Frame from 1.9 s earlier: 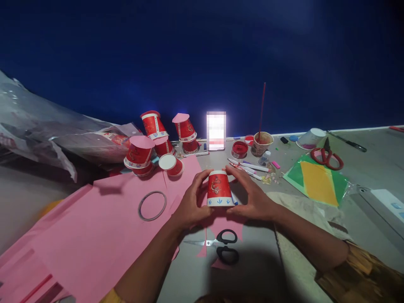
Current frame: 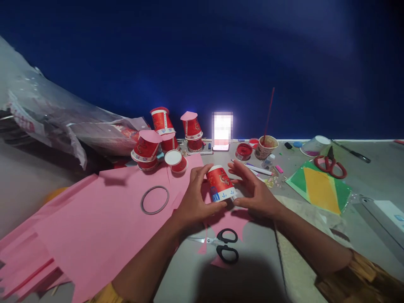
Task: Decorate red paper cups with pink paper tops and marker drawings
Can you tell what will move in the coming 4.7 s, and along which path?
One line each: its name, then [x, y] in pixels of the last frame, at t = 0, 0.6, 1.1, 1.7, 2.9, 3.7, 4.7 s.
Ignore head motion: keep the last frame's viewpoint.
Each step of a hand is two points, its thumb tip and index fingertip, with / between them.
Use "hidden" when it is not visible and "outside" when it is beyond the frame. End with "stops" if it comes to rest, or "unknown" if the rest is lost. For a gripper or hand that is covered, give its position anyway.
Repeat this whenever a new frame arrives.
red paper cup with blue marks on its rim: [220, 183] [222, 190] [210, 176] [209, 176] [205, 176] stops
white marker with pink end: [258, 169] [258, 169] [258, 169] [258, 169] [257, 170] [241, 174] [252, 170]
left hand: [226, 204]/[215, 165] [223, 209]/[223, 170] [217, 188]/[201, 161] [217, 188]/[197, 162] [204, 191]/[195, 161] [205, 189]/[195, 160] [203, 192]/[199, 162]
right hand: [232, 204]/[233, 161] [231, 209]/[227, 168] [237, 185]/[238, 192] [233, 192]/[239, 200] [261, 173]/[262, 175] [243, 180]/[240, 174] [248, 164]/[247, 167]

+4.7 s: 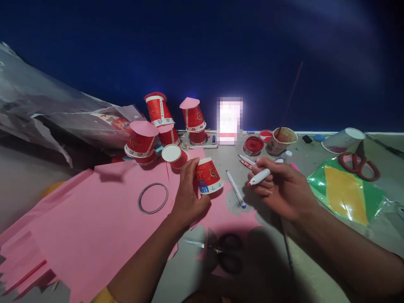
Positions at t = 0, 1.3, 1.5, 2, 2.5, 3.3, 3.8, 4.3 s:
white marker with pink end: [265, 173] [247, 188] [249, 195] [237, 220] [251, 190] [258, 205] [255, 200] [258, 199]
white marker with blue end: [235, 189] [235, 189] [235, 189] [235, 189] [232, 180] [233, 184] stops
left hand: [206, 192]/[201, 159] [204, 193]/[203, 161] [204, 191]/[200, 160] [199, 191]/[189, 156] [203, 191]/[194, 158] [207, 197]/[204, 163] [203, 191]/[196, 159] [205, 192]/[195, 158]
right hand: [261, 166]/[259, 169] [238, 188]/[237, 191] [238, 193]/[239, 199] [230, 219]/[230, 229] [247, 181]/[246, 193] [242, 202]/[239, 204] [237, 198]/[237, 207] [239, 193]/[239, 198]

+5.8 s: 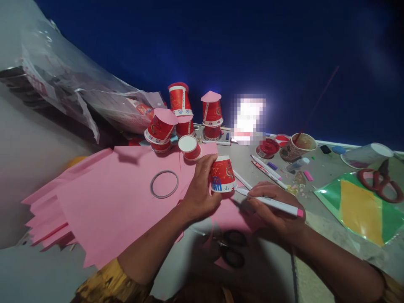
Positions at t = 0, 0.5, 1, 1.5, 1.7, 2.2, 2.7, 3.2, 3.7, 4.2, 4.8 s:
white marker with pink end: [269, 202] [267, 206] [264, 210] [268, 207] [267, 209] [263, 208] [263, 207] [264, 207] [269, 206] [262, 209] [261, 208]
left hand: [218, 189]/[220, 156] [224, 188]/[220, 156] [224, 188]/[218, 155] [224, 189]/[220, 156] [221, 190]/[221, 157] [224, 191]/[224, 159] [221, 192]/[224, 159] [220, 191]/[224, 160] [224, 191]/[223, 159] [222, 193]/[226, 162] [222, 194]/[227, 163]
right hand: [253, 197]/[249, 199] [250, 200]/[245, 204] [249, 202]/[244, 206] [249, 201]/[246, 203] [249, 202]/[245, 204] [250, 202]/[244, 204] [248, 202]/[244, 205] [249, 200]/[246, 205] [253, 199]/[248, 203] [247, 202]/[242, 206] [247, 202]/[244, 207]

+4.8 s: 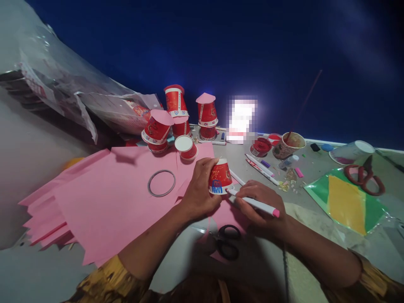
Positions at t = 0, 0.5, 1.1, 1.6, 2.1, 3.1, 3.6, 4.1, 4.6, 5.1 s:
red paper cup with blue marks on its rim: [220, 177] [220, 176] [220, 177] [216, 171] [214, 169] [213, 168] [213, 169] [214, 168] stops
white marker with pink end: [252, 202] [261, 198] [257, 198] [253, 188] [259, 177] [245, 168] [242, 170] [243, 170] [244, 170] [245, 167]
left hand: [218, 191]/[221, 161] [220, 191]/[220, 160] [220, 190]/[220, 161] [213, 186]/[210, 155] [213, 183]/[207, 153] [211, 181]/[205, 152] [208, 184]/[207, 153] [208, 184]/[206, 153] [208, 183]/[207, 153] [210, 178]/[211, 153]
right hand: [240, 197]/[237, 202] [246, 193]/[244, 199] [243, 193]/[241, 198] [245, 185]/[240, 182] [248, 175]/[245, 174] [248, 176]/[241, 176] [249, 178]/[241, 177] [248, 177]/[241, 177] [250, 175]/[242, 169] [248, 171]/[241, 167]

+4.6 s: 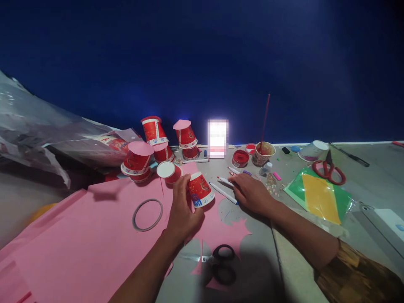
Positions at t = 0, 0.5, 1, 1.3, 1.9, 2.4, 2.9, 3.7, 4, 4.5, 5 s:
white marker with pink end: [230, 184] [230, 181] [262, 157] [266, 143] [246, 146] [250, 142] [249, 143] [249, 163] [249, 184] [242, 208] [237, 209]
left hand: [197, 205]/[191, 176] [198, 199]/[194, 175] [198, 198]/[198, 176] [198, 197]/[197, 176] [197, 197]/[196, 176] [197, 197]/[195, 176] [197, 196]/[195, 176] [200, 199]/[187, 174] [205, 206]/[192, 176] [205, 212]/[197, 178] [205, 213]/[199, 179]
right hand: [236, 188]/[228, 183] [233, 185]/[226, 182] [257, 159]/[255, 156] [263, 145]/[263, 147] [242, 148]/[242, 149] [243, 144]/[245, 147] [242, 143]/[245, 146] [250, 148]/[247, 158] [241, 180]/[246, 184] [232, 207]/[228, 212] [228, 207]/[225, 212]

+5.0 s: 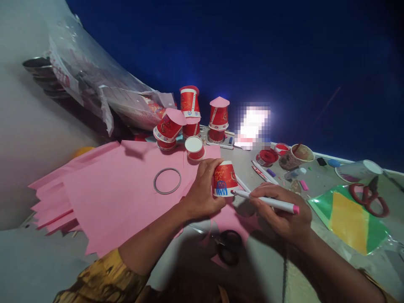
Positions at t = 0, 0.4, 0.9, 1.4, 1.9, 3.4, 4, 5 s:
white marker with pink end: [266, 201] [264, 201] [271, 199] [269, 198] [267, 206] [268, 210] [276, 209] [276, 207]
right hand: [254, 196]/[250, 200] [254, 196]/[249, 200] [259, 192]/[257, 195] [256, 190]/[254, 195] [255, 198]/[251, 205] [256, 205]/[248, 209] [263, 205]/[256, 209] [261, 202]/[260, 207]

